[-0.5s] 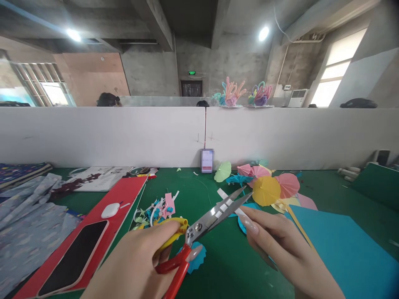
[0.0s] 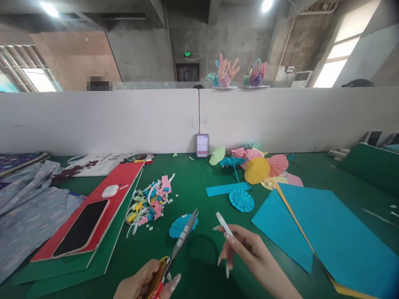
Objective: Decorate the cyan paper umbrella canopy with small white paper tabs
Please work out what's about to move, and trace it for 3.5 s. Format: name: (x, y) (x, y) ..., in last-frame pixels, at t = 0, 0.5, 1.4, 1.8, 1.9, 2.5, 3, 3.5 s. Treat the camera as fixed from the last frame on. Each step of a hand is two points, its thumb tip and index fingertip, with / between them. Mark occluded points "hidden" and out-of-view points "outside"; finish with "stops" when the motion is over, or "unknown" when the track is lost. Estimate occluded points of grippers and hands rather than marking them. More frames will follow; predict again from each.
scissors with red and yellow handles: (182, 249) outside outside outside outside outside outside outside
roll of white double-sided tape: (227, 232) (232, 268) (227, 281) (227, 279) (227, 279) (225, 281) (229, 286) (228, 282)
right hand: (225, 231)/(213, 228) (236, 284)/(220, 274) outside (230, 296)/outside (230, 298)/outside outside (235, 292)/(221, 254) (228, 283)/(212, 264)

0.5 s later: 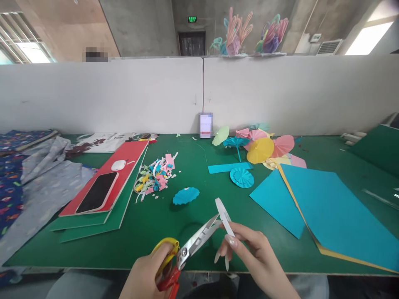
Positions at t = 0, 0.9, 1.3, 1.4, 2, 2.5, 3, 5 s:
scissors with red and yellow handles: (185, 253) (180, 253) (184, 255) (184, 255) (185, 258) (185, 258) (184, 264) hidden
roll of white double-sided tape: (226, 226) (221, 234) (221, 234) (221, 234) (219, 236) (223, 239) (222, 237) (228, 243)
left hand: (173, 266)/(175, 267) (163, 260)/(166, 263) (164, 264)/(167, 269) (164, 265)/(164, 272) (166, 274)/(161, 285) (166, 277)/(164, 288) (162, 277)/(164, 288) unknown
right hand: (228, 237)/(215, 230) (224, 249)/(213, 255) (223, 245)/(225, 267) (222, 246)/(228, 268) (224, 249)/(218, 255) (228, 244)/(218, 216) (222, 237)/(209, 223) (225, 246)/(212, 232)

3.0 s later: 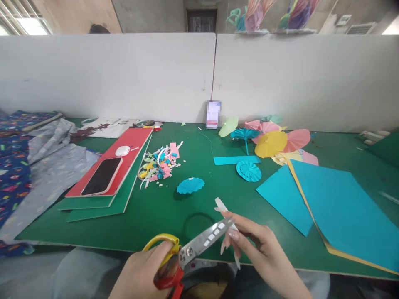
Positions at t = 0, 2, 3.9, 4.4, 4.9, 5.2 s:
scissors with red and yellow handles: (188, 252) hidden (185, 264) (180, 252) (174, 238) (170, 230)
roll of white double-sided tape: (230, 230) (237, 237) (239, 236) (238, 236) (240, 237) (217, 236)
right hand: (230, 231)/(216, 215) (234, 240)/(219, 225) (237, 239)/(221, 222) (234, 238)/(219, 221) (237, 233)/(219, 218) (223, 244)/(209, 229)

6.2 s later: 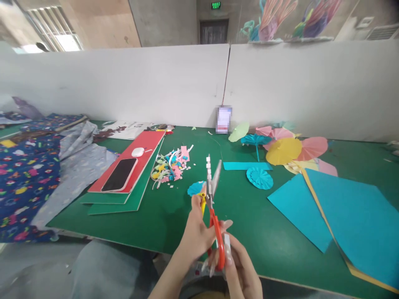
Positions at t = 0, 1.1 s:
scissors with red and yellow handles: (210, 202) (194, 236)
roll of white double-sided tape: (226, 248) (239, 228)
left hand: (224, 217)/(213, 200) (182, 240)/(189, 224)
right hand: (226, 250)/(220, 236) (242, 239)/(237, 209)

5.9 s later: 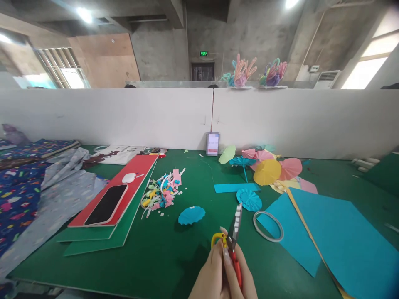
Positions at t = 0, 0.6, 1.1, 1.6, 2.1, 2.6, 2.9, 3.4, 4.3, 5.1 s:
scissors with red and yellow handles: (232, 243) (221, 231) (212, 237) (210, 235) (213, 231) (227, 214) (225, 212) (209, 195) stops
small white tape tab: (239, 207) (221, 194) (209, 199) (203, 198) (203, 197) (198, 181) (204, 170) (201, 170) hidden hidden
left hand: (223, 271)/(223, 239) (197, 217)/(197, 231) (199, 197)/(198, 206) (196, 196)/(197, 204) (200, 194)/(198, 206) (195, 172)/(198, 191) (204, 160)/(203, 180) (192, 162)/(197, 180) (208, 172)/(205, 189) (206, 171)/(194, 191)
right hand: (226, 256)/(223, 238) (215, 242)/(210, 232) (205, 246)/(204, 236) (204, 245)/(203, 235) (207, 243)/(206, 231) (226, 211)/(227, 224) (225, 207)/(229, 212) (203, 176)/(198, 168) (217, 192)/(201, 181) (217, 194)/(201, 188)

